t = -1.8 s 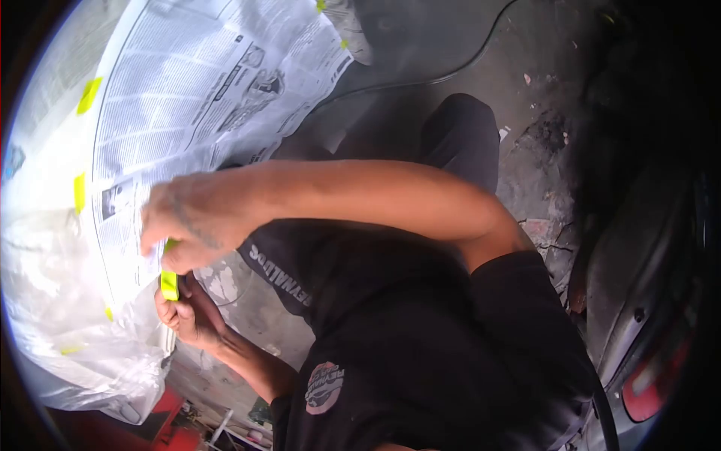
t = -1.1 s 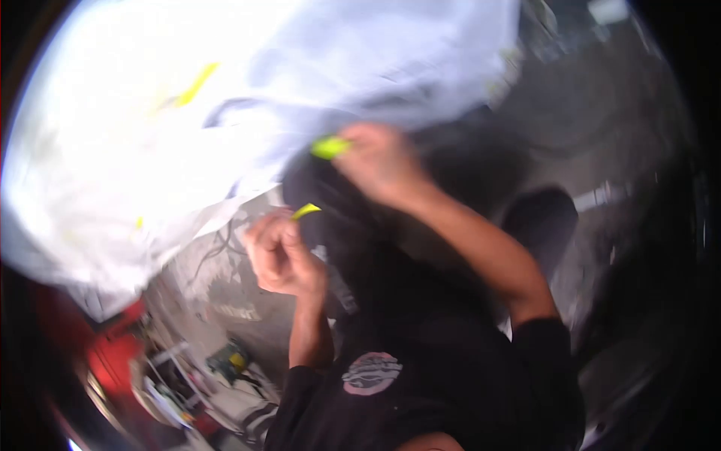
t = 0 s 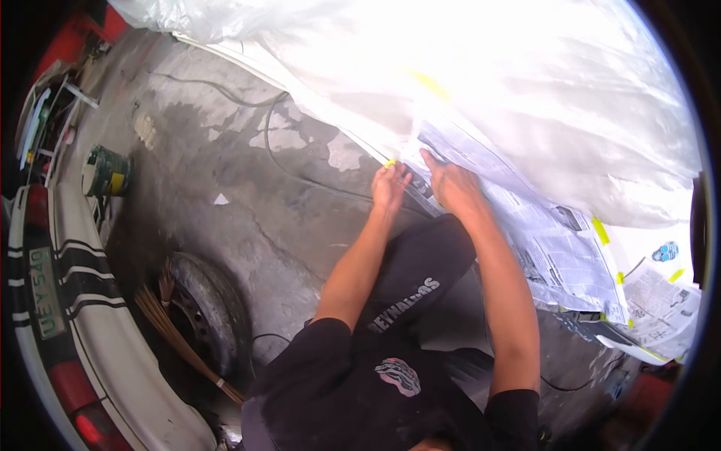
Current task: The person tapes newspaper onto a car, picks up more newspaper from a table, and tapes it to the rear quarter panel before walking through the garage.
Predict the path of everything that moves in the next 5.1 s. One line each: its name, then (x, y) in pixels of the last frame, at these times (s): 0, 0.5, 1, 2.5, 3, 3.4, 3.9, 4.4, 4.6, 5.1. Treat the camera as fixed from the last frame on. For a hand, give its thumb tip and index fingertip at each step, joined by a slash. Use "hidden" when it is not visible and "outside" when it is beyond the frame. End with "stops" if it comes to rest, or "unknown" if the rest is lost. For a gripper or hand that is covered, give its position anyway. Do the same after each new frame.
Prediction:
roll of yellow masking tape: hidden hidden hidden (502, 309) (499, 374) (438, 436) hidden hidden hidden (314, 439)
open newspaper sheet: (524, 225) (519, 216) (520, 217) (513, 242) (519, 250) stops
left hand: (391, 160)/(392, 157) (392, 156)/(395, 157) (397, 157)/(399, 160) (398, 161)/(398, 171) (435, 251)/(441, 236) (410, 404)/(432, 375) (355, 446)/(358, 413) (247, 409)/(263, 388) (218, 384)/(232, 373) (172, 342)/(185, 337)
right hand: (436, 173)/(425, 151) (433, 167)/(421, 144) (433, 166)/(421, 144) (511, 302)/(506, 286) (485, 370)/(486, 368) (421, 450)/(425, 442) outside (428, 437)/(424, 426) (446, 432)/(442, 425) (276, 415)/(261, 393)

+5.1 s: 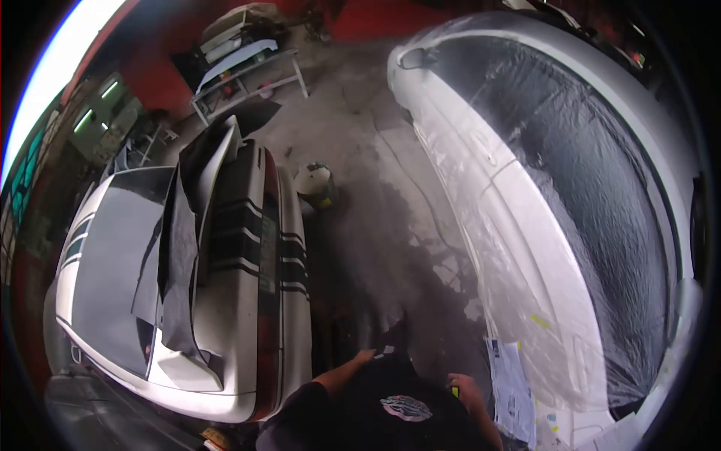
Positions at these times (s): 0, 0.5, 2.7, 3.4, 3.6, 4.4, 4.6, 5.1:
left hand: (376, 348)/(376, 348) (371, 229)/(373, 232) (320, 65)/(319, 67) (313, 47)/(312, 49) (307, 48)/(308, 49) (287, 38)/(287, 40) stops
right hand: (451, 384)/(448, 378) (446, 259)/(446, 264) (356, 68)/(355, 68) (347, 41)/(348, 42) (334, 31)/(335, 31) (311, 34)/(312, 36) (307, 33)/(308, 33) (299, 33)/(299, 34)

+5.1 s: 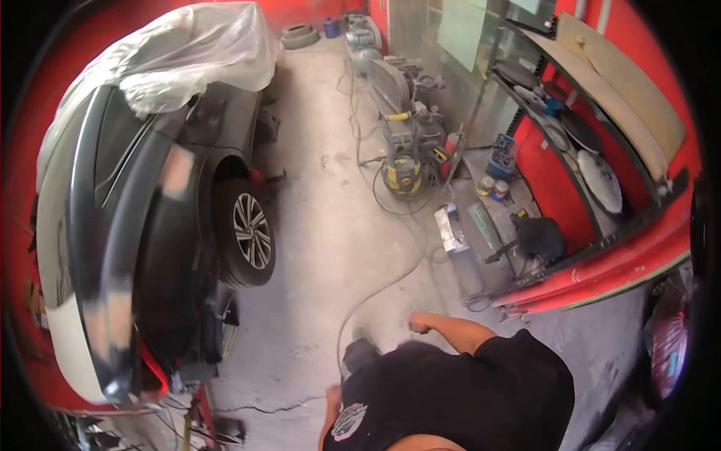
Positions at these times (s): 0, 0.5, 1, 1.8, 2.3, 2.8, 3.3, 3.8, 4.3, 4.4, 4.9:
left hand: (340, 381)/(345, 387) (279, 195)/(281, 198) (291, 146)/(292, 149) (289, 59)/(289, 62) (288, 40)/(289, 41) (301, 29)/(302, 30) (317, 14)/(318, 15) (346, 7)/(346, 9) (386, 13)/(387, 13) (392, 14)/(394, 13) (397, 18)/(397, 17)
right hand: (418, 328)/(415, 327) (415, 241)/(416, 243) (341, 104)/(340, 107) (331, 48)/(332, 50) (322, 29)/(321, 30) (332, 20)/(332, 21) (341, 19)/(341, 19) (360, 10)/(360, 10) (375, 13)/(375, 14) (377, 11)/(375, 12) (387, 5)/(387, 7)

